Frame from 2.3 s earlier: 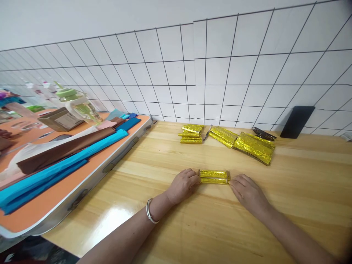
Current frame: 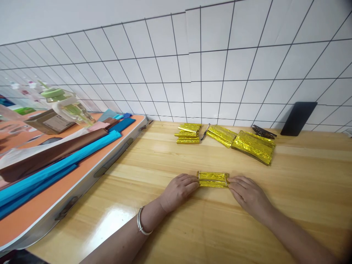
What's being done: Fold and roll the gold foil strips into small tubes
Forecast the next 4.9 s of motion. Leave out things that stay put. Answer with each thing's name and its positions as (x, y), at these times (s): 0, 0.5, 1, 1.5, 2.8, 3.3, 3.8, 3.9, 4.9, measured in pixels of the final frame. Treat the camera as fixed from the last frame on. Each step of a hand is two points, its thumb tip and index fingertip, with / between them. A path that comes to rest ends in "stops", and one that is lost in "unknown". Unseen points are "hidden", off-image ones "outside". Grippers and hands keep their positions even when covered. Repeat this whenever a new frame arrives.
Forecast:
left hand: (195, 188)/(201, 186) (196, 188)/(202, 188) (197, 190)/(201, 187) (196, 189)/(200, 187) (197, 188)/(200, 188) (197, 185)/(204, 177) (198, 183)/(203, 181) (198, 184)/(202, 183) (196, 176)/(197, 177)
right hand: (234, 189)/(229, 187) (234, 189)/(229, 188) (234, 189)/(228, 188) (234, 189)/(229, 188) (234, 188)/(228, 187) (234, 187)/(229, 186) (234, 188)/(229, 186) (234, 188)/(228, 186) (233, 180)/(230, 183)

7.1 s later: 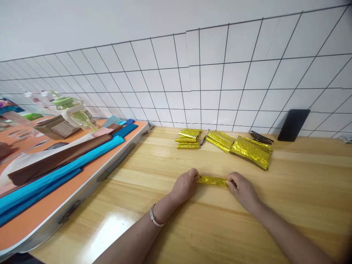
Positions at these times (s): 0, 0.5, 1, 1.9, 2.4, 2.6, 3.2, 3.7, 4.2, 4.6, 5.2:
left hand: (196, 176)/(198, 178) (194, 181)/(198, 180) (196, 176)/(199, 173) (196, 180)/(204, 175) (202, 186)/(202, 187) (202, 186)/(198, 189) (203, 194)/(211, 186) (211, 199)/(213, 193) (215, 200)/(217, 186) stops
right hand: (229, 181)/(229, 184) (235, 179)/(232, 179) (238, 178)/(235, 176) (234, 184)/(225, 180) (230, 188)/(229, 191) (230, 188)/(229, 192) (231, 190)/(230, 196) (231, 189)/(231, 195) (229, 191)/(218, 184) (225, 193)/(216, 184) (227, 197)/(216, 185)

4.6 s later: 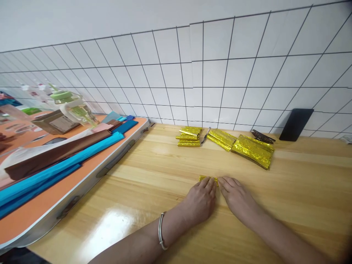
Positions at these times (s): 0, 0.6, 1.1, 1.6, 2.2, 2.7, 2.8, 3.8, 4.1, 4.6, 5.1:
gold foil strip: (216, 181) (215, 180) (215, 183) (216, 184) (216, 183) (220, 184) (222, 182) (220, 185) (221, 182) (220, 183) (221, 189)
left hand: (216, 198)/(219, 184) (216, 200)/(218, 184) (214, 205)/(215, 187) (213, 208)/(214, 187) (209, 181)/(208, 178) (207, 179)/(209, 179) (209, 179)/(212, 180) (213, 179)/(217, 184) (211, 174)/(215, 178) (207, 173)/(209, 177) (218, 186)/(219, 188)
right hand: (226, 191)/(217, 182) (228, 196)/(217, 184) (235, 197)/(222, 183) (232, 184)/(227, 182) (233, 186)/(227, 179) (233, 186)/(225, 178) (231, 186)/(225, 180) (232, 187)/(230, 190) (234, 185)/(231, 186) (235, 185)/(234, 190) (229, 189)/(226, 192)

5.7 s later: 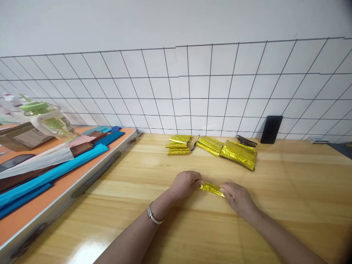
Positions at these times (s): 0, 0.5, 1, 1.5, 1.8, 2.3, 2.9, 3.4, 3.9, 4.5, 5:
left hand: (202, 181)/(199, 184) (197, 179)/(200, 183) (197, 179)/(198, 183) (203, 182)/(203, 183) (207, 184)/(206, 186) (211, 190)/(211, 194) (205, 185)/(205, 187) (206, 184)/(205, 187) (207, 187)/(208, 188) (203, 182)/(203, 185) (202, 179)/(201, 184)
right hand: (223, 189)/(220, 191) (225, 187)/(221, 189) (226, 186)/(231, 193) (224, 188)/(225, 193) (224, 186)/(222, 185) (220, 191)/(218, 193) (226, 187)/(224, 191) (225, 187)/(224, 191) (220, 190)/(216, 185) (223, 189)/(221, 193) (223, 189)/(222, 194)

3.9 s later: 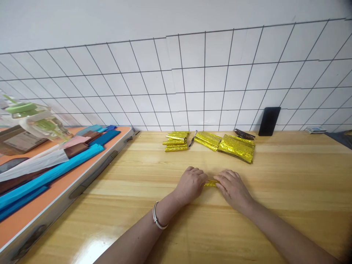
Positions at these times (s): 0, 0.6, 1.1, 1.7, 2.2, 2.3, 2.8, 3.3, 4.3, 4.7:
gold foil strip: (211, 183) (210, 182) (210, 182) (210, 178) (209, 178) (209, 178) (209, 175) (210, 176) (213, 183) (213, 186)
left hand: (205, 181)/(206, 183) (201, 177)/(201, 180) (199, 174)/(199, 179) (196, 169)/(195, 175) (195, 169)/(193, 175) (195, 169)/(192, 175) (195, 168)/(192, 175) (196, 168)/(193, 175) (208, 180)/(209, 184) (210, 183)/(211, 185)
right hand: (219, 184)/(214, 179) (221, 183)/(219, 187) (221, 183)/(220, 188) (221, 179)/(223, 187) (223, 178)/(225, 186) (223, 179)/(225, 186) (225, 177)/(225, 182) (227, 175)/(227, 181) (219, 182)/(215, 180) (217, 185)/(216, 187)

